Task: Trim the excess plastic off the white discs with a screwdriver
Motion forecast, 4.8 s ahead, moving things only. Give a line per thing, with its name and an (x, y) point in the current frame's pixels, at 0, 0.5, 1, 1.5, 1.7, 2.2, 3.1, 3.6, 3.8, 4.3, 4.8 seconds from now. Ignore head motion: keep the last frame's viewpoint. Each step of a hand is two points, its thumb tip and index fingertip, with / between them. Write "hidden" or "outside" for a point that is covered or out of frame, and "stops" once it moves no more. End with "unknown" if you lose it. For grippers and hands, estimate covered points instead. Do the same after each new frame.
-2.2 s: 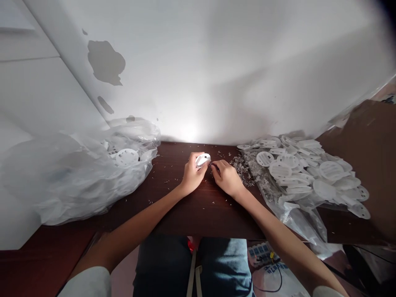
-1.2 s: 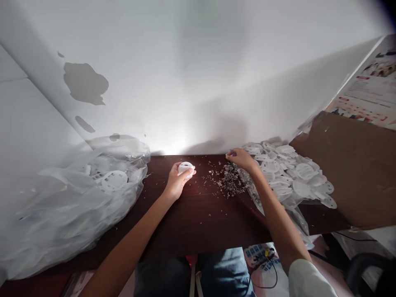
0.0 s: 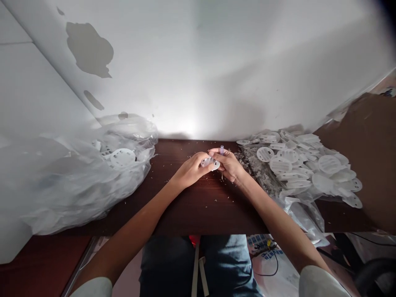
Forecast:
white slotted plastic disc: (211, 163) (212, 164) (211, 163) (210, 163) (210, 162) (209, 166) (195, 151) (198, 152) stops
small purple-handled screwdriver: (222, 154) (222, 157) (221, 158) (219, 158) (219, 158) (219, 158) (212, 157) (210, 157) (211, 157) (211, 160) (212, 162)
left hand: (210, 166)/(210, 159) (214, 169)/(214, 155) (213, 170)/(216, 157) (211, 169)/(212, 156) (206, 167)/(211, 159) (203, 166)/(208, 165) (200, 156)/(194, 147) (203, 159)/(193, 148) (204, 160)/(195, 150) (204, 162)/(197, 151) (203, 159)/(194, 150)
right hand: (210, 153)/(210, 153) (211, 154)/(210, 154) (210, 155)/(210, 156) (210, 157)/(212, 157) (211, 156)/(212, 159) (209, 159)/(210, 162) (212, 158)/(209, 160) (206, 162)/(207, 158) (207, 162)/(208, 159) (207, 162)/(208, 162) (207, 163)/(206, 158)

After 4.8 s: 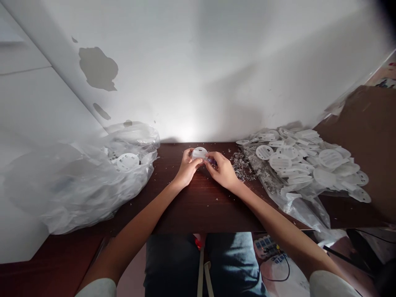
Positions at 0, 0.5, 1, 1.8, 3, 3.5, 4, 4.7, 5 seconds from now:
white slotted plastic disc: (199, 154) (201, 155) (198, 151) (199, 154) (131, 137) hidden hidden hidden hidden
white slotted plastic disc: (265, 152) (265, 152) (265, 152) (265, 152) (265, 152) (265, 152) (263, 147) (211, 164) (216, 164)
small purple-handled screwdriver: (212, 162) (211, 160) (208, 160) (206, 161) hidden (220, 146) (235, 175) (246, 157) (241, 157)
left hand: (202, 159)/(194, 151) (203, 160)/(196, 153) (203, 157)/(193, 148) (203, 160)/(196, 151) (143, 135)/(133, 130) (148, 138)/(149, 135) (273, 143)/(268, 141) (215, 161)/(212, 155) (216, 164)/(218, 157)

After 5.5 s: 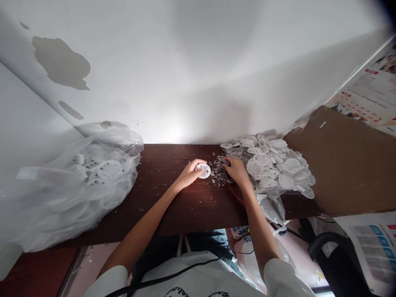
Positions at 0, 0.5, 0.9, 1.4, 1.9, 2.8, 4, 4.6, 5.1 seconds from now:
small purple-handled screwdriver: (226, 162) (219, 162) (215, 165) (213, 168) (214, 168) (209, 166) (223, 156) (226, 158) (225, 159)
left hand: (204, 170)/(206, 164) (203, 161)/(204, 170) (201, 163)/(203, 170) (192, 158)/(197, 164) (198, 162)/(202, 164) (200, 168)/(198, 160) (200, 164)/(205, 165) stops
right hand: (225, 164)/(222, 161) (205, 163)/(206, 160) (205, 166)/(205, 166) (201, 169)/(200, 167) (203, 169)/(202, 167) (203, 167)/(204, 171) (234, 145)/(221, 158) (237, 147)/(225, 163) (236, 148)/(225, 164)

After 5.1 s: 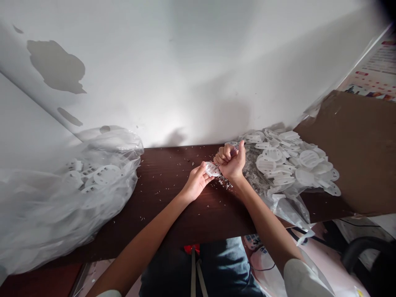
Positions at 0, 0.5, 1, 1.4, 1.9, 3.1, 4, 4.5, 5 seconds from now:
white slotted plastic disc: (212, 169) (210, 171) (214, 172) (213, 171) (213, 171) (212, 172) (202, 162) (187, 158) (191, 159)
small purple-handled screwdriver: (232, 153) (229, 156) (235, 153) (236, 154) (237, 154) (236, 151) (215, 155) (205, 160) (205, 163)
left hand: (204, 162)/(212, 165) (204, 164)/(211, 165) (206, 163)/(213, 166) (204, 163)/(212, 165) (204, 163)/(212, 165) (206, 163)/(214, 165) (201, 169)/(201, 159) (195, 160)/(182, 150) (196, 162)/(187, 153)
right hand: (244, 139)/(232, 160) (237, 142)/(230, 161) (248, 139)/(235, 160) (250, 140)/(236, 161) (250, 141)/(235, 161) (251, 142)/(237, 160) (206, 155)/(212, 160) (203, 160)/(203, 161) (201, 163)/(201, 161)

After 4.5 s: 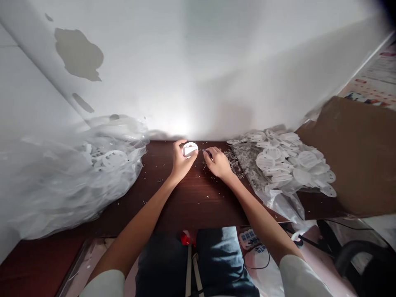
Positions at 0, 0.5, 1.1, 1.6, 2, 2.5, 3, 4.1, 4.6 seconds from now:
small purple-handled screwdriver: (207, 153) (206, 156) (207, 156) (205, 157) (205, 157) (207, 157) (207, 158) (231, 138) (229, 147)
left hand: (197, 152)/(186, 142) (198, 154)/(190, 146) (199, 155)/(191, 148) (198, 156)/(191, 149) (198, 156)/(191, 148) (198, 154)/(190, 144) (198, 154)/(192, 146) (192, 147)/(184, 145) (193, 148)/(185, 145)
right hand: (205, 152)/(204, 154) (203, 155)/(203, 154) (202, 155)/(199, 151) (203, 158)/(199, 153) (203, 157)/(199, 152) (202, 158)/(203, 156) (203, 155)/(202, 158) (222, 140)/(224, 144) (226, 150)/(226, 154)

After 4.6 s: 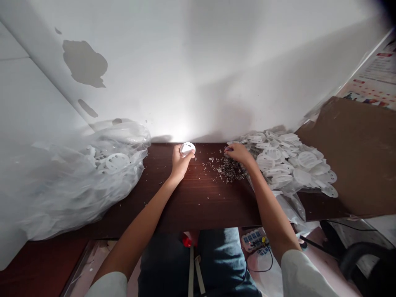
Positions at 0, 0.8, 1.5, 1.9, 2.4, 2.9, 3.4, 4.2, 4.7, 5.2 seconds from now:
white slotted plastic disc: (187, 149) (206, 164) (208, 164) (209, 161) (205, 159) (208, 163) (209, 162) (208, 162) (209, 163) (212, 165)
small purple-handled screwdriver: (230, 148) (233, 151) (228, 151) (221, 146) (231, 153) (223, 149) (217, 153) (215, 150) (214, 151) (223, 148)
left hand: (194, 150)/(186, 147) (201, 165)/(208, 167) (204, 165)/(209, 168) (204, 164)/(210, 163) (200, 161)/(203, 157) (203, 166)/(207, 158) (204, 166)/(206, 158) (204, 164)/(206, 160) (204, 165)/(206, 161) (206, 167)/(209, 164)
right hand: (226, 151)/(227, 155) (231, 155)/(232, 157) (224, 154)/(226, 156) (216, 149)/(215, 149) (227, 158)/(228, 159) (217, 153)/(217, 153) (209, 158)/(208, 159) (209, 153)/(209, 156) (207, 155)/(211, 159) (224, 139)/(217, 142)

